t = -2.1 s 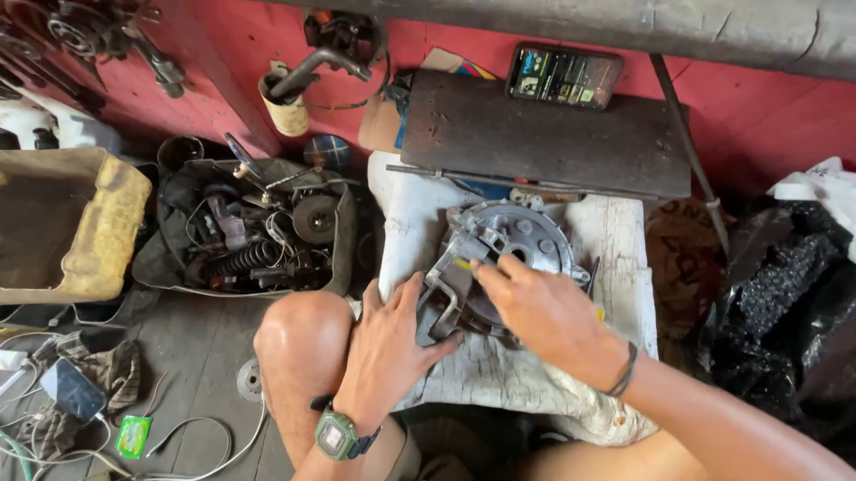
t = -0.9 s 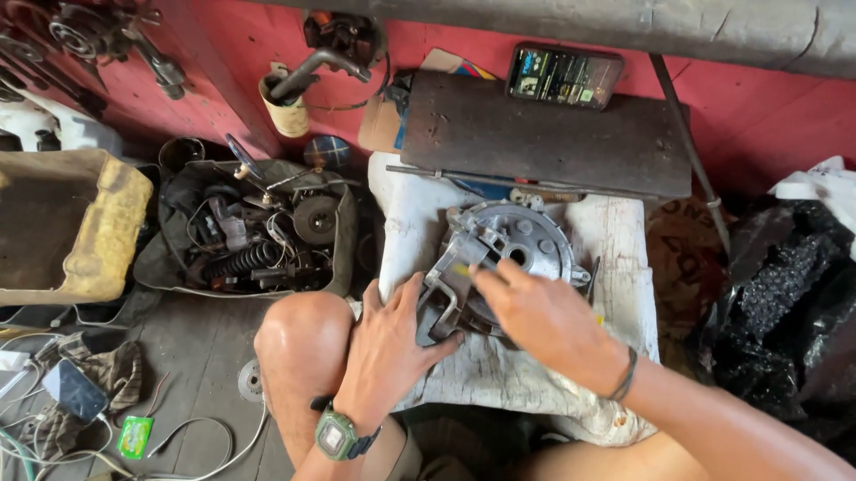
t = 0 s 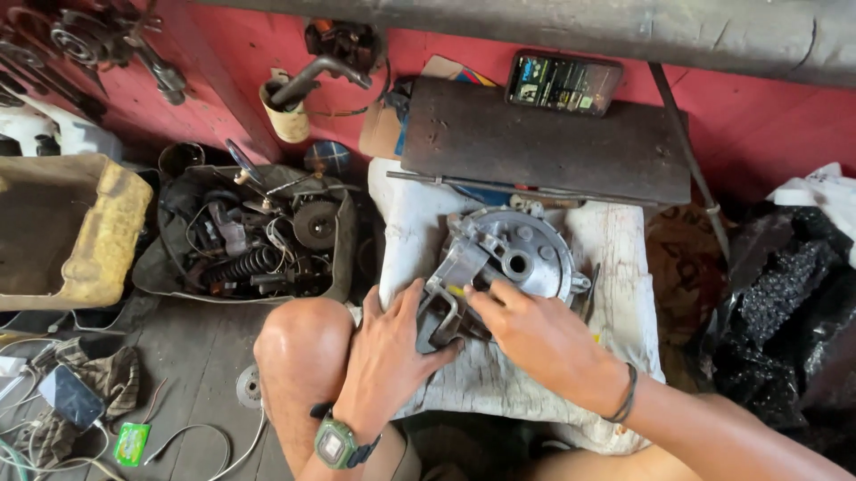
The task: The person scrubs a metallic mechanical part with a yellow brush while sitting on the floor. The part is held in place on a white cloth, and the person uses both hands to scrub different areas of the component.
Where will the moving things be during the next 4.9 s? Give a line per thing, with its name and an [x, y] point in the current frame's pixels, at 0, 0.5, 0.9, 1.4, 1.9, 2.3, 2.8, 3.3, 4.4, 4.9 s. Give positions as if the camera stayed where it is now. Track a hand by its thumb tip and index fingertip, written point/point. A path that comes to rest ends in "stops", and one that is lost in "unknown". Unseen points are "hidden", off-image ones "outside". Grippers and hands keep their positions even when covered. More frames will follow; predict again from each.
yellow brush: [457, 290] [454, 288] [459, 279] [452, 283] [453, 285] [461, 269] [460, 271] [459, 274] stops
right hand: [500, 318]/[474, 286] [503, 313]/[467, 280] [505, 299]/[468, 269] [505, 310]/[463, 272] [500, 312]/[466, 277] [502, 298]/[478, 264] [503, 291]/[468, 261] [502, 300]/[471, 264] stops

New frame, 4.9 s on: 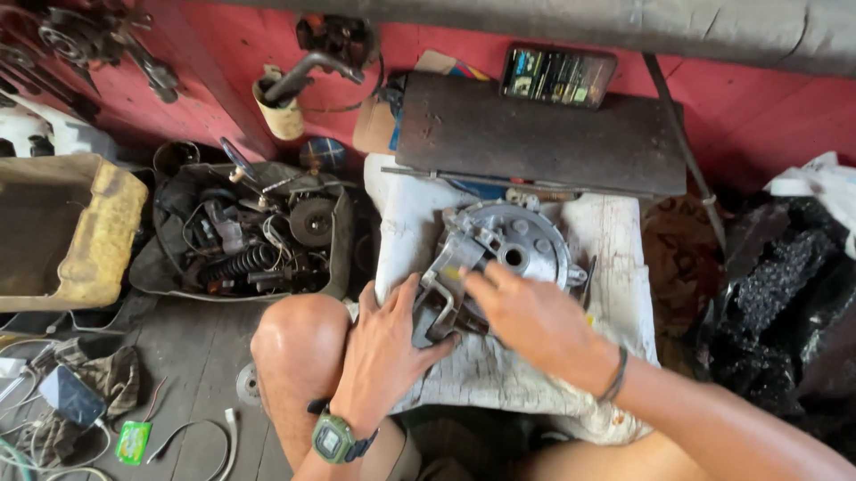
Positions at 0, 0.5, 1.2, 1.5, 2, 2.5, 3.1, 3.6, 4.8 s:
left hand: [450, 344]/[413, 278] [450, 342]/[411, 278] [449, 343]/[413, 276] [450, 341]/[414, 278] [431, 346]/[376, 278] [289, 442]/[271, 415] [313, 476]/[306, 456] [291, 451]/[254, 430] [270, 380]/[259, 363]
right hand: [501, 298]/[467, 264] [503, 294]/[466, 263] [501, 293]/[463, 263] [496, 290]/[475, 258] [489, 286]/[477, 263] [480, 283]/[465, 260] [470, 293]/[457, 270] stops

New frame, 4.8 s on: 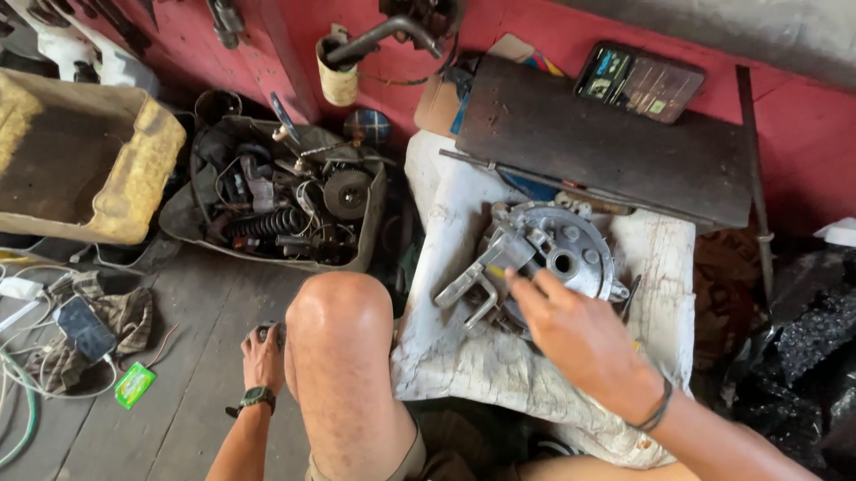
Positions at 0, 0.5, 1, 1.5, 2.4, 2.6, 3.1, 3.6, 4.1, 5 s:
yellow brush: [498, 271] [504, 270] [503, 275] [510, 274] [515, 274] [524, 266] [517, 266] [508, 272] [510, 272] [523, 261]
left hand: [287, 343]/[278, 324] [284, 342]/[270, 322] [288, 339]/[268, 318] [280, 341]/[269, 321] [275, 288]/[274, 290] [224, 262]/[250, 272] [513, 340]/[465, 258] [501, 337]/[475, 269] stops
right hand: [526, 298]/[514, 267] [530, 295]/[519, 267] [532, 303]/[521, 272] [541, 307]/[526, 277] [563, 301]/[533, 269] [565, 293]/[542, 261] [559, 301]/[534, 265] [557, 305]/[527, 266] [553, 307]/[528, 271] [562, 295]/[540, 257]

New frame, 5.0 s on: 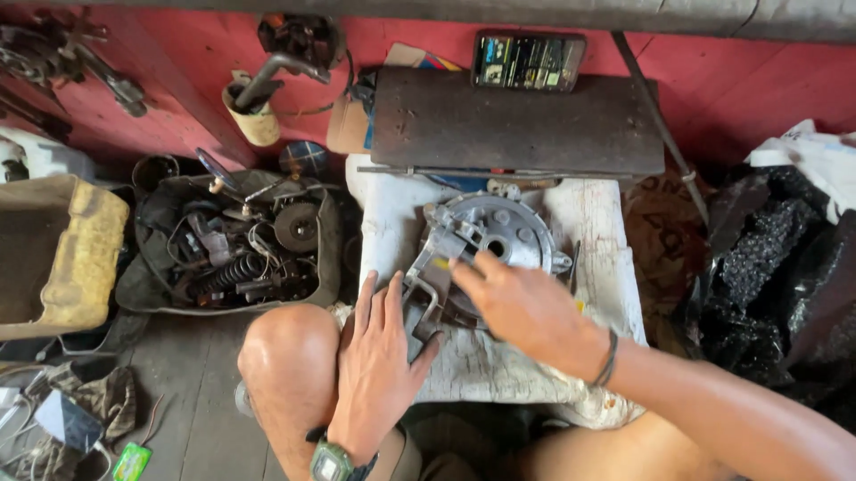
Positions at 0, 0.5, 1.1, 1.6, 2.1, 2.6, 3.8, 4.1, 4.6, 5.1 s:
yellow brush: [443, 263] [440, 265] [436, 276] [439, 276] [436, 281] [438, 274] [433, 276] [435, 271] stops
right hand: [486, 287]/[458, 256] [486, 286]/[455, 259] [482, 301]/[449, 268] [486, 301]/[453, 267] [482, 305]/[451, 277] [487, 295]/[452, 264] [480, 303]/[445, 270] [480, 289]/[444, 259] [482, 287]/[448, 259] [486, 287]/[455, 260]

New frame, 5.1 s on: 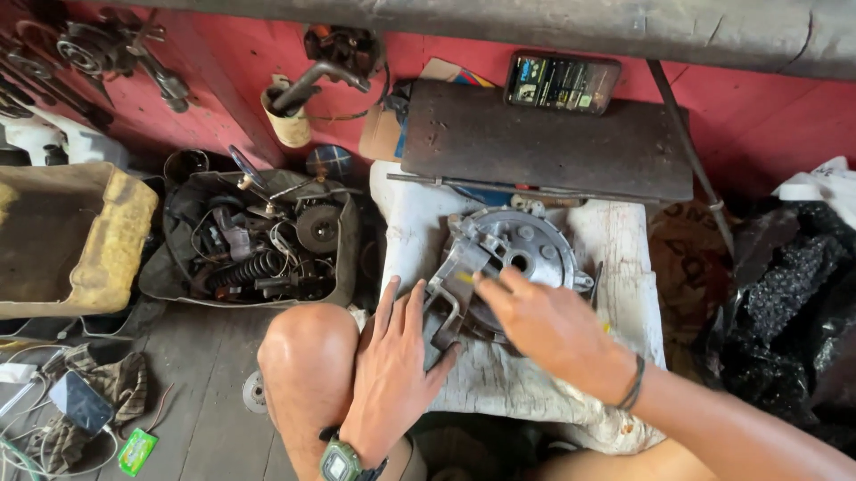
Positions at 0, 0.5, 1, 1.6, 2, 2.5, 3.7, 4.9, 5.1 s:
right hand: [509, 297]/[479, 268] [505, 300]/[478, 270] [511, 308]/[480, 274] [508, 309]/[477, 273] [507, 302]/[479, 270] [504, 304]/[477, 268] [501, 315]/[473, 281] [500, 321]/[479, 288] [505, 306]/[481, 275]

